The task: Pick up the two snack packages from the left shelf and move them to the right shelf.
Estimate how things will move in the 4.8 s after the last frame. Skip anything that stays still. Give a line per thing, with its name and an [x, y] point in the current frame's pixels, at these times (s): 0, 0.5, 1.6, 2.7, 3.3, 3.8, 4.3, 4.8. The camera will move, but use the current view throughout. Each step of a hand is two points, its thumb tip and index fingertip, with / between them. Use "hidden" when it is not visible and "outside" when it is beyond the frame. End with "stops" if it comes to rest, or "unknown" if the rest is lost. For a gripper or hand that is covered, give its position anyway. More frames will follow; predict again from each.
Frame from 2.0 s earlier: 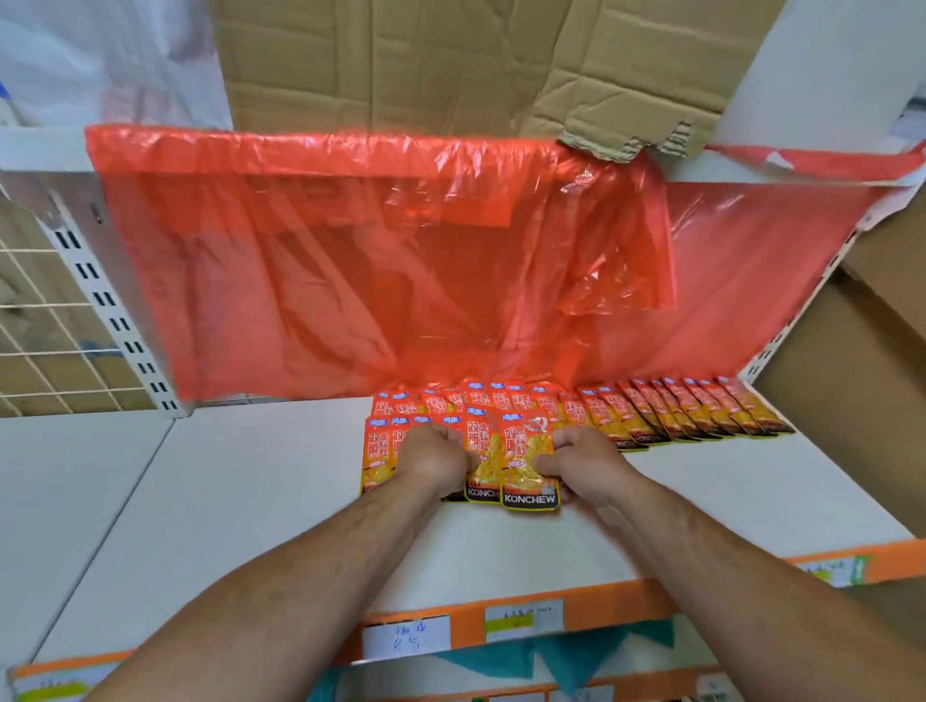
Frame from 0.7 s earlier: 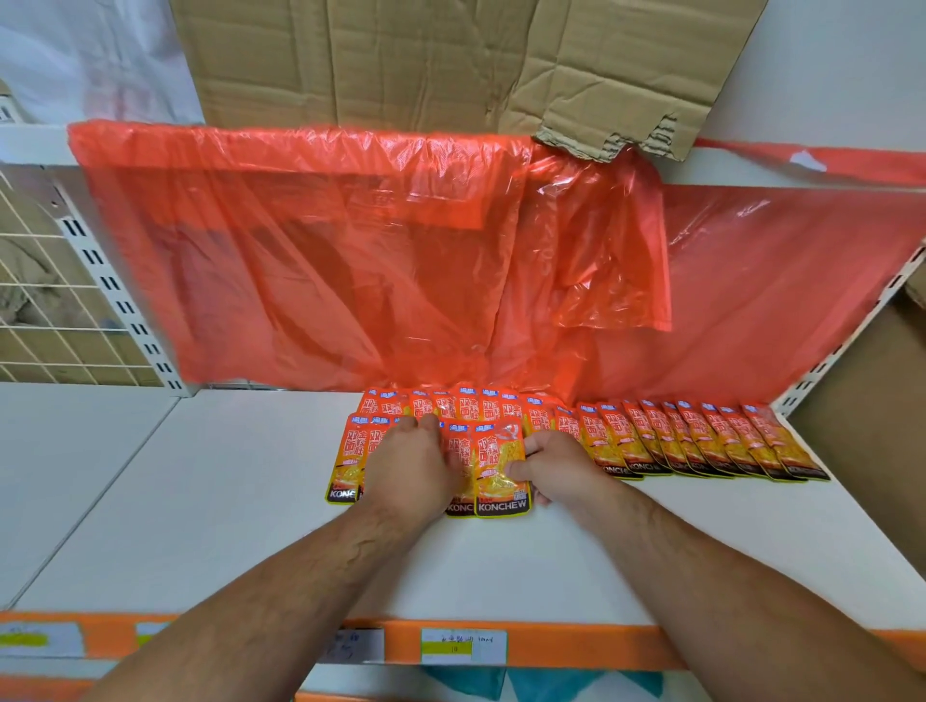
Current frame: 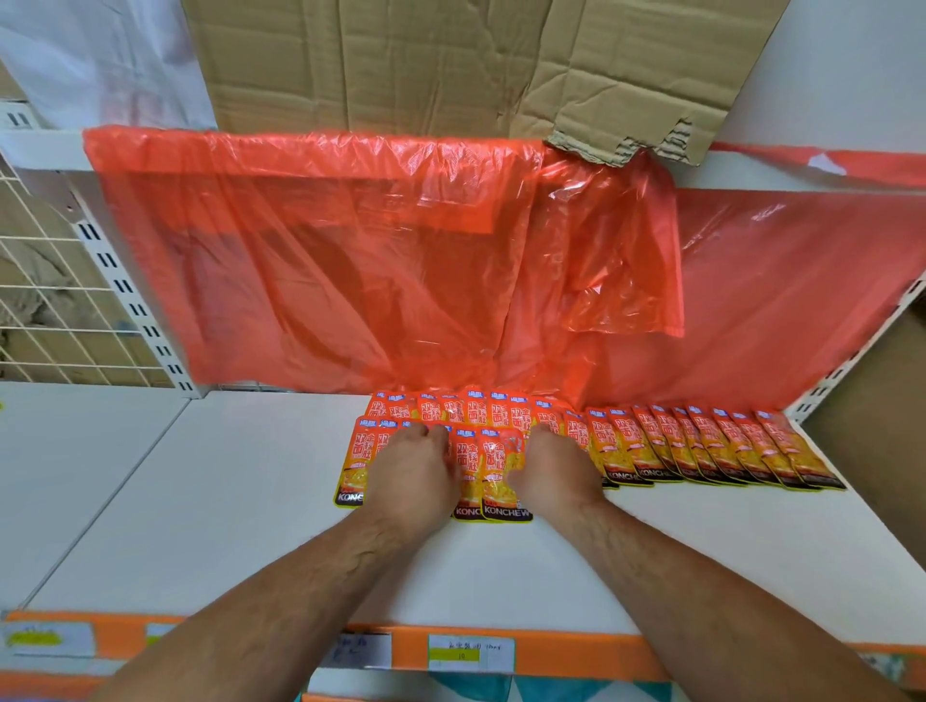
left hand: [453, 453]/[440, 450] [421, 487]/[403, 450] outside outside outside outside outside outside
right hand: [522, 468]/[534, 448] [446, 485]/[442, 434] outside outside outside outside outside outside

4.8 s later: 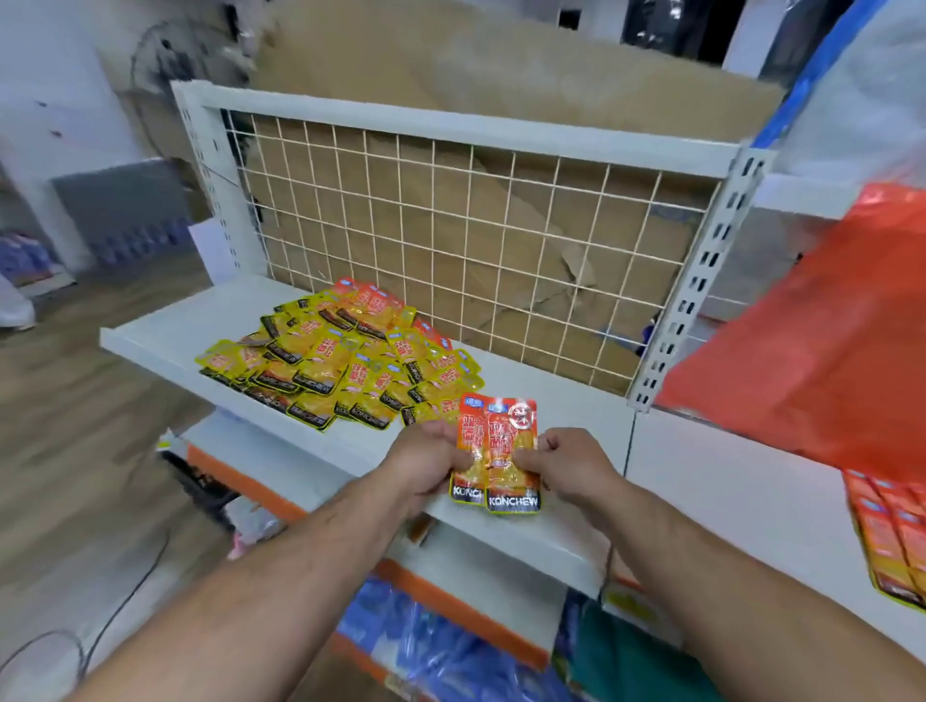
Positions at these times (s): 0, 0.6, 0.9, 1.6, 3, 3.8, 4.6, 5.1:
red-orange Konchew snack packet: [472, 449] [629, 606] outside outside outside outside outside outside
red-orange Konchew snack packet: [512, 454] [690, 641] outside outside outside outside outside outside
left hand: [473, 470]/[473, 451] [617, 618]/[618, 602] outside/[805, 701] outside outside outside outside outside
right hand: [514, 457]/[543, 464] [707, 668]/[761, 699] outside outside outside outside outside outside

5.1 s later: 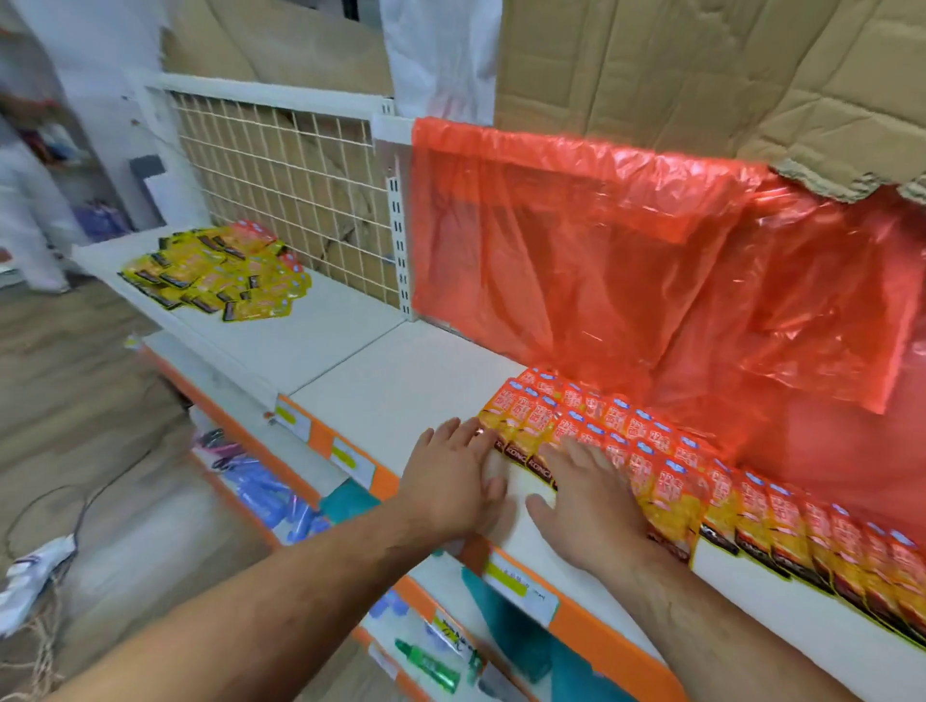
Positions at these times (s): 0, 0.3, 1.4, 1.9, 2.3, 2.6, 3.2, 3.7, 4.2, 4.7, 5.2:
yellow Konchew snack packet: hidden hidden [289, 290] [289, 290] [289, 290] [290, 284] [283, 295] [311, 307] [354, 321] [352, 320] [346, 316]
yellow Konchew snack packet: [260, 307] [260, 307] [260, 307] [260, 307] [276, 311] [291, 309] [292, 310] [345, 323] [380, 340] [366, 323] [365, 324]
left hand: [503, 475]/[495, 426] [410, 458]/[400, 417] [175, 349]/[182, 337] [234, 296]/[252, 293] [270, 301]/[274, 283] [269, 297]/[272, 281] [272, 294]/[274, 273] [305, 300]/[293, 292] [344, 308]/[342, 307] [349, 308]/[342, 308] [343, 295]/[344, 292]
right hand: [528, 488]/[543, 436] [436, 471]/[448, 420] [209, 335]/[229, 320] [245, 300]/[269, 301] [264, 305]/[293, 299] [284, 302]/[311, 301] [278, 313]/[297, 310] [341, 331]/[338, 327] [378, 347]/[379, 343] [364, 329]/[364, 327] [363, 326]/[361, 331]

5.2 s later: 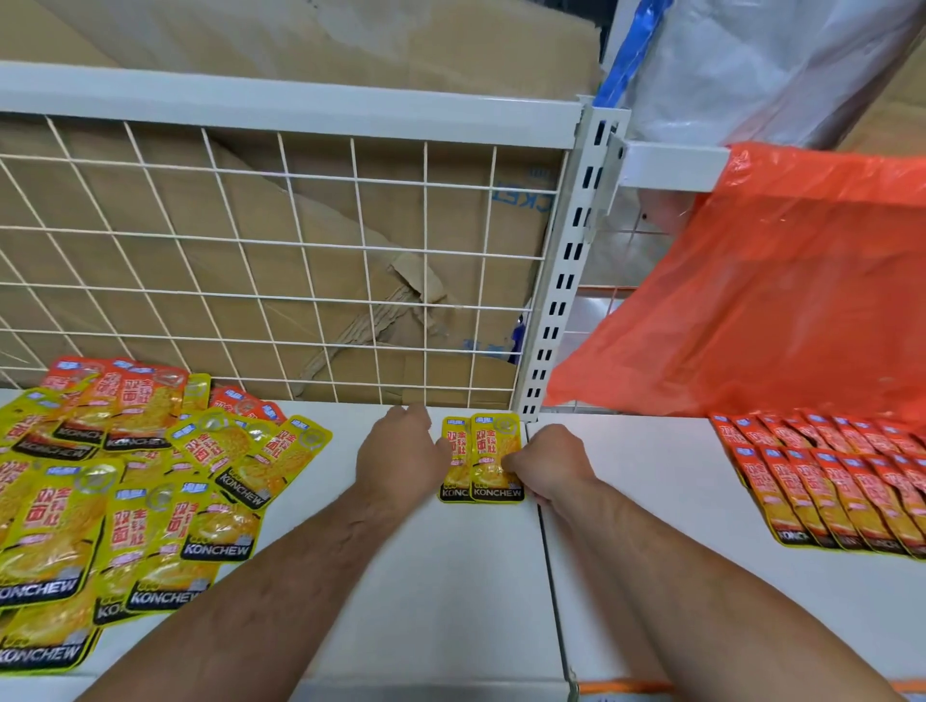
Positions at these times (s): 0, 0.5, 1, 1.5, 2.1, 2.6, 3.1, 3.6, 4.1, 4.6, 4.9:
yellow Konchew snack packet: [204, 443] [204, 443] [204, 443] [204, 443] hidden hidden [227, 427] [292, 431] [400, 447] [477, 465] [479, 472]
yellow Konchew snack packet: [273, 462] [273, 462] [273, 462] [273, 462] [273, 462] [288, 463] [303, 440] [336, 444] [457, 450] [524, 449] [530, 446]
left hand: [442, 431]/[425, 422] [435, 440]/[420, 427] [421, 456]/[401, 444] [350, 509]/[330, 497] [202, 479]/[236, 438] [199, 462]/[241, 424] [188, 421]/[201, 403] [285, 445]/[271, 430] [377, 435]/[383, 443] [472, 467]/[470, 437] [489, 471]/[481, 440]
right hand: [512, 465]/[518, 475] [516, 463]/[523, 458] [501, 444]/[506, 438] [410, 483]/[419, 473] [262, 449]/[311, 443] [289, 471]/[316, 447] [326, 450]/[323, 455] [354, 448]/[369, 455] [471, 456]/[497, 456] [532, 448]/[552, 453] [539, 452]/[554, 451]

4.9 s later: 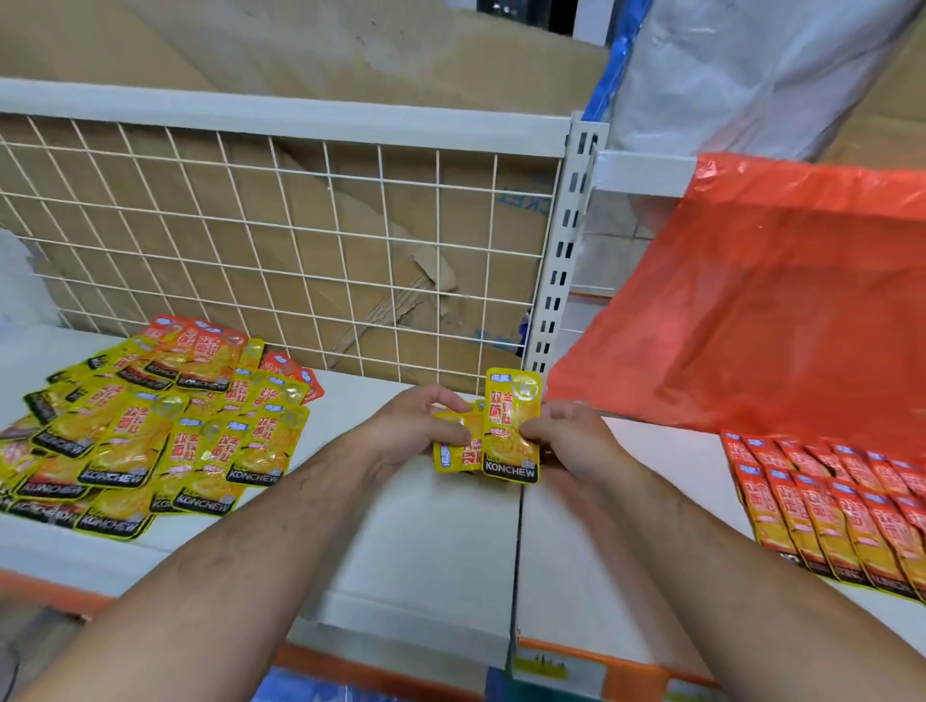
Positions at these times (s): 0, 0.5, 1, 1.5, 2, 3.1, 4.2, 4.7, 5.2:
yellow Konchew snack packet: [460, 440] [464, 397] [498, 445] [505, 440] [510, 430] [503, 438] stops
yellow Konchew snack packet: [511, 424] [514, 421] [548, 448] [555, 452] [557, 445] [539, 450] [530, 443] stops
left hand: [470, 441]/[467, 414] [474, 415]/[480, 401] [493, 435]/[479, 430] [491, 426]/[482, 426] [498, 424]/[485, 416] [465, 403]/[453, 410] [429, 449]/[413, 414] [311, 449]/[301, 420] [232, 458]/[227, 418]
right hand: [520, 432]/[533, 432] [523, 435]/[537, 433] [561, 457]/[575, 460] [569, 460]/[587, 465] [570, 452]/[586, 459] [556, 451]/[567, 453] [465, 470]/[466, 445] [341, 461]/[346, 419] [245, 443]/[295, 431]

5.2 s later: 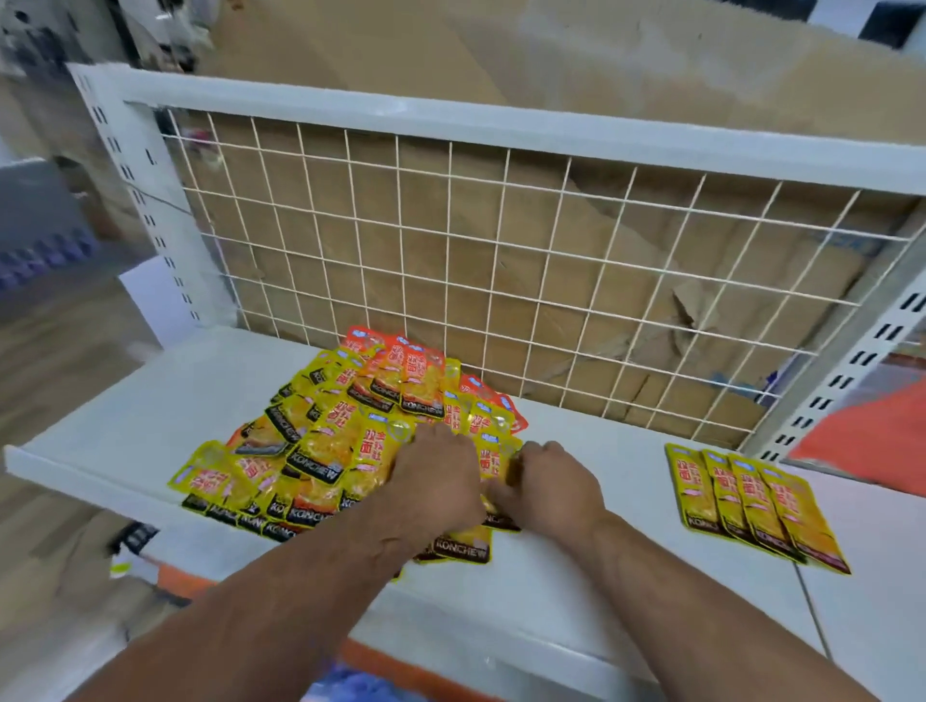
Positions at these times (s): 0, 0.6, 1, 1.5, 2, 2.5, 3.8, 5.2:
yellow Konchew snack packet: [463, 538] [473, 512] [482, 482] [565, 470] [758, 514] [857, 539] [841, 518] [841, 518]
yellow Konchew snack packet: [496, 470] [521, 479] [533, 469] [607, 479] [800, 518] outside [889, 531] [912, 539]
left hand: [477, 496]/[457, 448] [480, 492]/[466, 430] [481, 457]/[482, 430] [563, 467]/[553, 459] [761, 510]/[741, 500] [830, 520]/[828, 517] [784, 475]/[765, 475] [679, 514]/[644, 485]
right hand: [483, 479]/[519, 468] [534, 485]/[550, 479] [551, 504]/[562, 482] [630, 496]/[637, 507] [813, 523]/[852, 534] outside [905, 539]/[915, 553] [727, 524]/[706, 492]

